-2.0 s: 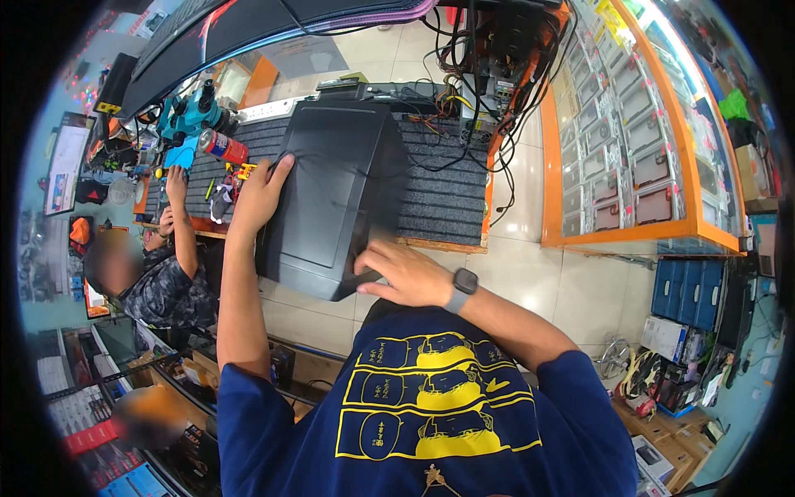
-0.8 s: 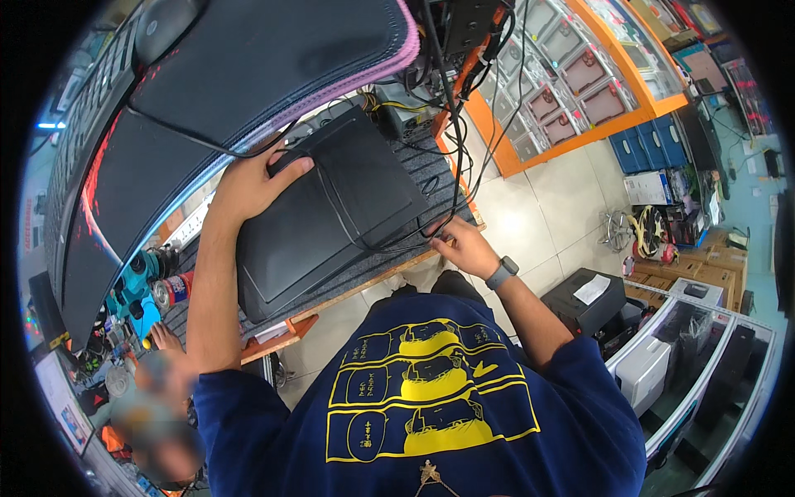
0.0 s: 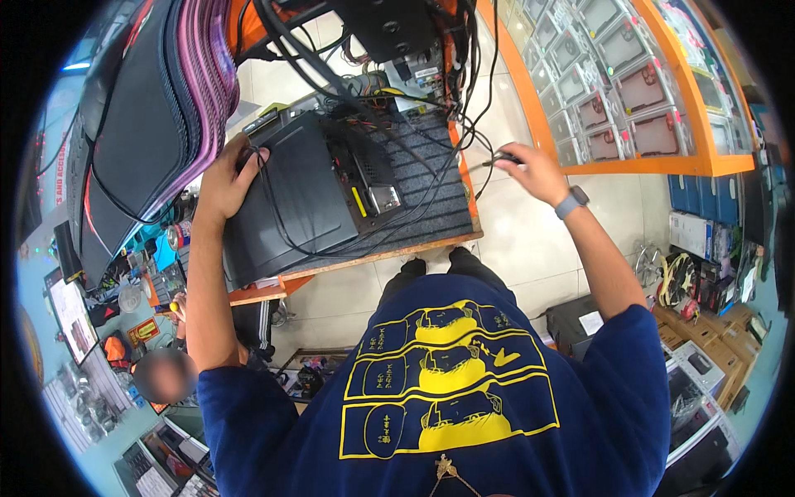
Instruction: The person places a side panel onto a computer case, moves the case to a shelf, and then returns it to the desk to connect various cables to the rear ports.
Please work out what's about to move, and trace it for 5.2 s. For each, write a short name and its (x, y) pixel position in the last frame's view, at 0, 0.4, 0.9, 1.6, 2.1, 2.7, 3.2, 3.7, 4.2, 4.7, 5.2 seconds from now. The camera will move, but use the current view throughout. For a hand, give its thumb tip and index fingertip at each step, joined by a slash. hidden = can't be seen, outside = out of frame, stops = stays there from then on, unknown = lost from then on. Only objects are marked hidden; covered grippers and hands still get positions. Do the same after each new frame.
pair of thin black cables: (298, 248) (309, 255) (315, 255) (319, 260) (319, 264) (317, 265) (320, 261) (322, 263) (322, 263) (327, 262) (341, 255)
black video cable with connector: (494, 157) (533, 197) (483, 196) (483, 196) (483, 196) (474, 127) (469, 130) (488, 124) (497, 118) (492, 124) (475, 178)
left hand: (262, 157)/(246, 154) (259, 159)/(242, 156) (259, 164)/(244, 155) (262, 164)/(246, 188) (255, 169)/(237, 190) (251, 166)/(233, 187) (248, 164)/(231, 184) (244, 166)/(231, 181) (242, 164)/(232, 178) (245, 164)/(229, 186) (245, 163)/(231, 178)
right hand: (501, 166)/(500, 157) (550, 158)/(548, 156) (518, 143)/(509, 133) (419, 122)/(412, 92) (482, 50)/(477, 41) (474, 94)/(470, 88) (472, 117)/(466, 114) (497, 110)/(493, 110) (499, 104)/(498, 109) (504, 119)/(498, 124) (467, 93)/(462, 88)

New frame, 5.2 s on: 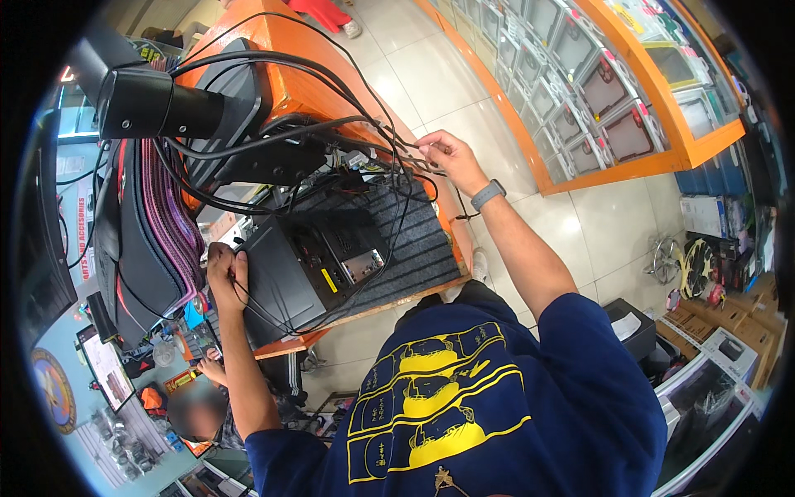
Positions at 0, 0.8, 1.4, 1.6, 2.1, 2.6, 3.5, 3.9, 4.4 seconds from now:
pair of thin black cables: (329, 319) (424, 225) (538, 195) (516, 188) (431, 125) (408, 127) (392, 140) (408, 153) (418, 143)
left hand: (240, 252)/(232, 264) (475, 365)/(453, 354) (533, 313)/(527, 307) (501, 308)/(505, 280) (275, 278)/(278, 269) (238, 277)/(251, 272) (237, 281)/(250, 274) (237, 282)/(250, 277) (134, 244)/(120, 224)
right hand: (422, 148)/(418, 143) (419, 175)/(438, 139) (513, 112)/(489, 109) (489, 132)/(473, 133) (442, 142)/(423, 129) (389, 126)/(383, 121) (394, 137)/(390, 138) (415, 155)/(411, 154) (423, 148)/(420, 148)

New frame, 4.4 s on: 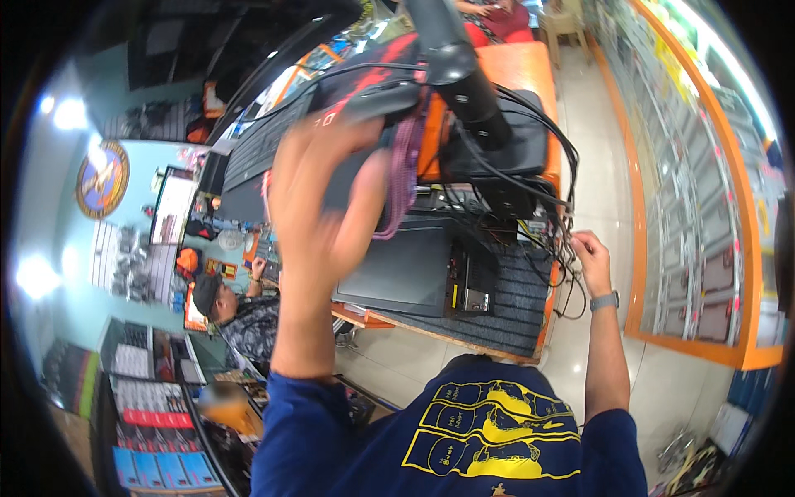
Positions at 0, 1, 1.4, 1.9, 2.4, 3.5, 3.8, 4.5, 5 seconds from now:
pair of thin black cables: (569, 236) (577, 235) (549, 190) (581, 223) (561, 213) (558, 227) (556, 225) (554, 230) (562, 239)
left hand: (376, 172)/(370, 148) (374, 136)/(347, 143) (575, 247)/(573, 238) (571, 195)/(568, 190) (560, 180)/(555, 182) (559, 193)/(549, 193) (560, 192)/(551, 192) (557, 196)/(549, 191) (563, 199)/(555, 194)
right hand: (571, 242)/(568, 241) (579, 240)/(577, 235) (569, 241)/(565, 236) (583, 240)/(577, 231) (562, 220)/(558, 215) (564, 238)/(558, 236) (561, 236)/(558, 234) (557, 239)/(553, 239) (564, 257)/(559, 257)

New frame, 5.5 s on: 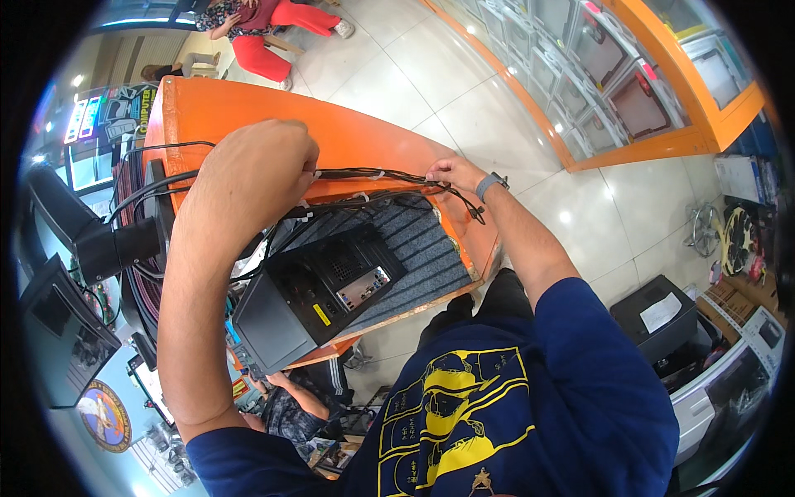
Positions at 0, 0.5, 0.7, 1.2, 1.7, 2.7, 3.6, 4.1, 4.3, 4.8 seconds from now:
black computer case: (308, 296) (308, 296) (308, 296) (308, 296) (308, 296) (308, 296) (308, 296) (308, 296) (304, 295) (317, 280)
pair of thin black cables: (391, 173) (392, 175) (391, 174) (387, 170) (377, 174) (374, 189) (432, 197) (408, 208) stops
black video cable with connector: (476, 214) (476, 214) (476, 214) (442, 181) (439, 180) (460, 166) (456, 245) (435, 335) (410, 310) (421, 263)
left hand: (299, 170)/(289, 171) (298, 170)/(291, 170) (298, 169)/(293, 167) (299, 169)/(290, 169) (299, 166)/(287, 171) (301, 160)/(294, 159) (395, 189)/(387, 186) (276, 365)/(280, 349) (243, 355)/(242, 344) (251, 328)/(255, 318)
right hand: (429, 174)/(427, 179) (426, 174)/(428, 176) (428, 176)/(427, 178) (432, 179)/(430, 177) (433, 182)/(431, 181) (476, 172)/(469, 163) (488, 288)/(475, 275) (427, 346)/(419, 325) (401, 335)/(401, 318) (406, 282)/(416, 269)

